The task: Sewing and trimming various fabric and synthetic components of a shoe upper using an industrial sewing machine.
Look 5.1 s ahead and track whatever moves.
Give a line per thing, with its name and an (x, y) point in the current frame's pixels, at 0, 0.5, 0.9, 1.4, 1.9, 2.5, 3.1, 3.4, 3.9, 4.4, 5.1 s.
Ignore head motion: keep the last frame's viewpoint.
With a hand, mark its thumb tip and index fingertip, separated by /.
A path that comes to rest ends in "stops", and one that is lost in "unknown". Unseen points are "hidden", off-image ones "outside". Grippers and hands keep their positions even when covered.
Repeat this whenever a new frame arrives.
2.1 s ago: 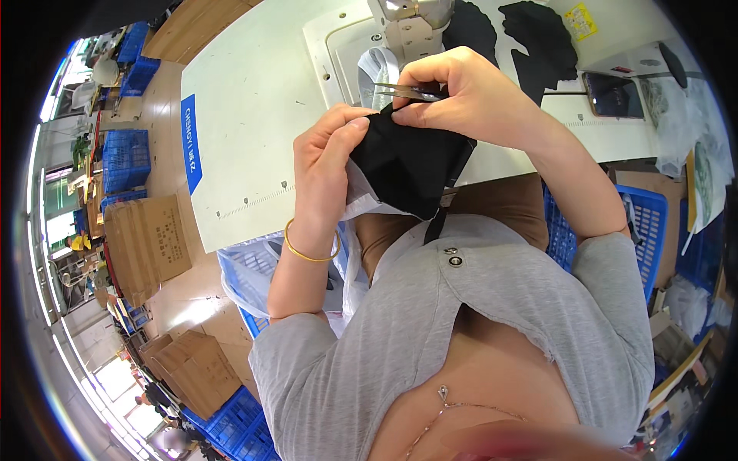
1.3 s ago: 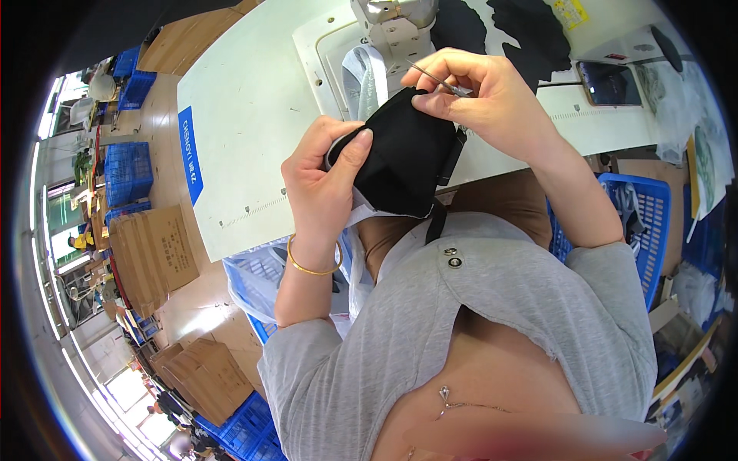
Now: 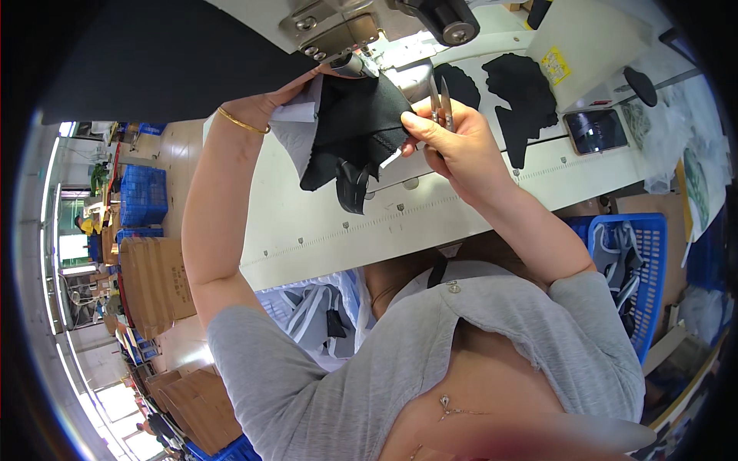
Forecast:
grey and black shoe upper: (346, 127) (340, 128) (332, 115) (328, 94) (316, 76) (330, 101) (360, 185) (405, 217) (395, 200) (392, 209) (402, 219)
metal thread snips: (442, 106) (437, 106) (425, 111) (430, 107) (425, 105) (413, 147) (393, 143) (405, 168) (440, 146) (426, 152) (434, 197)
left hand: (334, 66)/(337, 60) (309, 61)/(308, 57) (239, 77)/(235, 70) (364, 137)/(378, 112) (357, 115)/(370, 88) (316, 49)/(314, 42) (333, 176)/(322, 180) (379, 195)/(370, 164) (367, 179)/(370, 174) (363, 183)/(369, 173) (373, 208)/(370, 207)
right hand: (408, 118)/(407, 120) (402, 119)/(403, 121) (391, 122)/(392, 129) (399, 119)/(387, 118) (397, 124)/(373, 101) (397, 152)/(372, 145) (368, 166)/(359, 129) (384, 197)/(384, 185) (411, 184)/(404, 164) (403, 177)/(394, 176) (416, 206)/(401, 198)

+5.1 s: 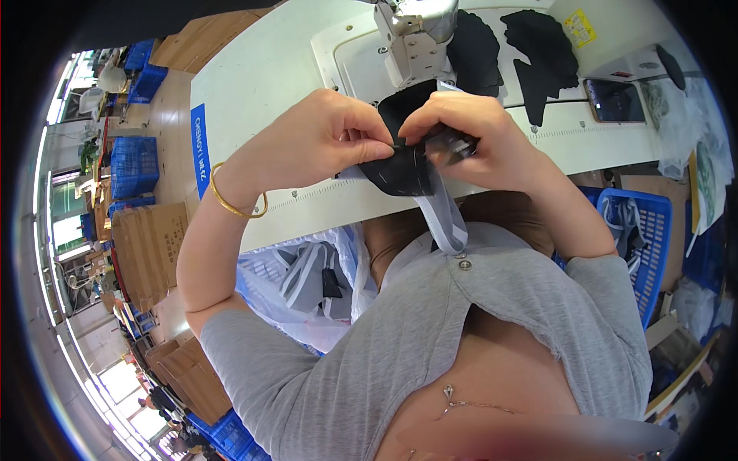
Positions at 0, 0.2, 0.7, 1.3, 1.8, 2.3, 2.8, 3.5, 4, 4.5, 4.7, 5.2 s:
grey and black shoe upper: (413, 167) (416, 167) (412, 150) (387, 125) (383, 109) (397, 100) (415, 98) (412, 92) (411, 93) (414, 85) (407, 79) (376, 76)
metal thread snips: (452, 143) (452, 139) (461, 141) (473, 65) (474, 38) (467, 49) (467, 40) (481, 42) (482, 47) (474, 31) (476, 32) (464, 51)
left hand: (380, 154)/(376, 152) (384, 153)/(378, 148) (380, 129)/(375, 122) (365, 37)/(367, 28) (359, 15)/(357, 3) (362, 73)/(366, 33) (400, 94)/(401, 49) (380, 40)/(399, 24) (385, 40)/(396, 26) (378, 42)/(389, 21) (429, 97)/(392, 55) (351, 76)/(346, 53)
right hand: (429, 153)/(414, 142) (423, 150)/(415, 135) (433, 151)/(429, 133) (426, 72)/(423, 78) (427, 42)/(424, 57) (421, 53)/(417, 61) (421, 45)/(415, 52) (437, 47)/(432, 51) (437, 51)/(434, 59) (427, 35)/(430, 47) (433, 37)/(433, 51) (430, 54)/(432, 57)

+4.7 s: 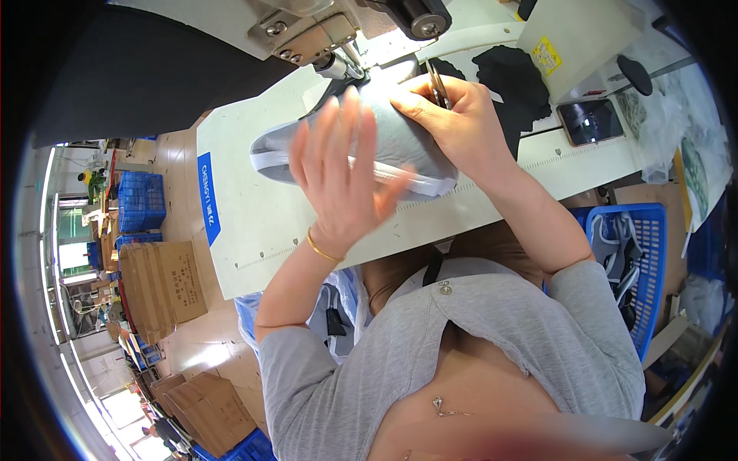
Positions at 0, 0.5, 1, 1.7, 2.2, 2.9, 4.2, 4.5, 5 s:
grey and black shoe upper: (381, 141) (355, 139) (339, 236) (384, 248) (386, 245) (389, 248) (320, 159) (315, 130) (312, 122)
metal thread snips: (438, 88) (429, 107) (414, 202) (444, 177) (459, 186) (442, 203) (428, 117) (433, 95) (430, 94)
left hand: (400, 155)/(365, 121) (335, 138)/(327, 121) (339, 199)/(331, 195) (411, 205)/(415, 197) (388, 210)/(395, 203) (405, 223)/(397, 214) (343, 94)/(350, 88) (309, 87)/(334, 79) (269, 60)/(276, 48)
right hand: (400, 99)/(402, 111) (397, 116)/(403, 116) (414, 235)/(405, 222) (421, 190)/(424, 190) (441, 206)/(424, 203) (428, 214)/(424, 203) (388, 121)/(383, 132) (391, 100)/(386, 113) (391, 101)/(384, 115)

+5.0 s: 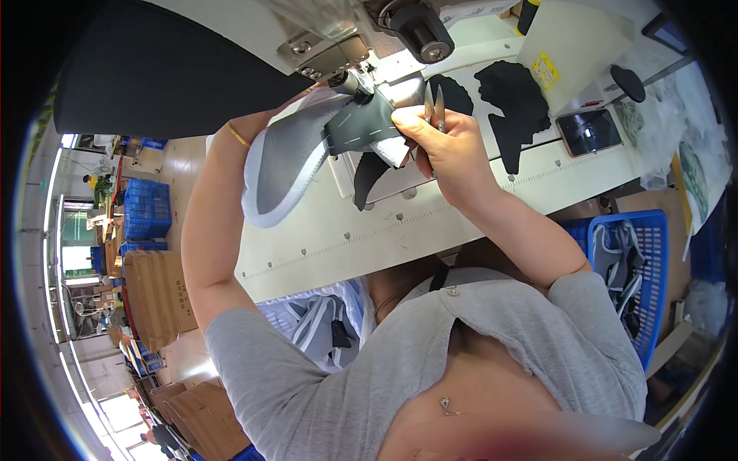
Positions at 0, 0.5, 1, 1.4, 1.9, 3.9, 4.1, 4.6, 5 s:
grey and black shoe upper: (323, 136) (324, 121) (339, 115) (318, 114) (336, 98) (327, 93) (344, 107) (345, 103) (319, 231)
metal thread snips: (435, 109) (430, 113) (428, 116) (430, 119) (419, 110) (400, 128) (424, 139) (444, 151) (411, 192)
left hand: (282, 74)/(288, 63) (289, 149)/(287, 147) (350, 113)/(334, 116) (394, 146)/(385, 124) (375, 134)/(375, 112) (361, 132)/(367, 104) (358, 135)/(339, 102) (336, 107)/(337, 89) (274, 194)/(285, 191)
right hand: (399, 117)/(392, 130) (391, 122)/(385, 128) (391, 125)/(385, 131) (395, 125)/(386, 134) (388, 119)/(377, 129) (378, 144)/(354, 125) (404, 145)/(378, 124) (425, 156)/(402, 161) (373, 208)/(376, 180)

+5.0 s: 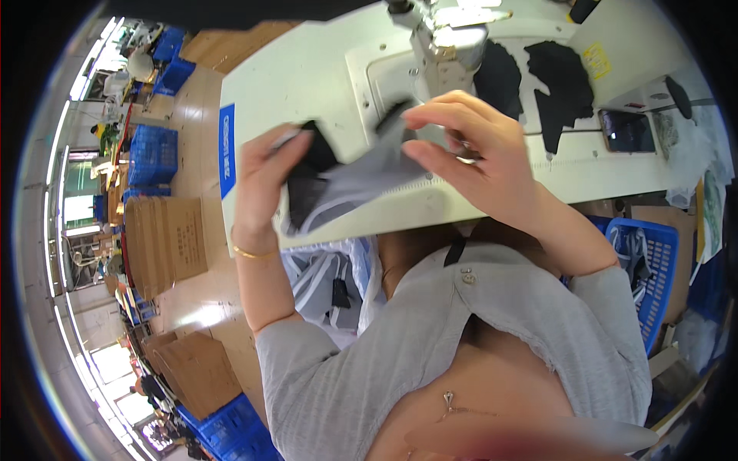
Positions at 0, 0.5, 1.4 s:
grey and black shoe upper: (346, 175) (411, 201) (425, 207)
metal thread snips: (461, 145) (464, 165) (440, 163)
left hand: (298, 129)/(310, 128) (397, 146)/(412, 162) (420, 148)/(429, 170)
right hand: (415, 155)/(423, 126) (443, 171)/(446, 147) (446, 177)/(455, 157)

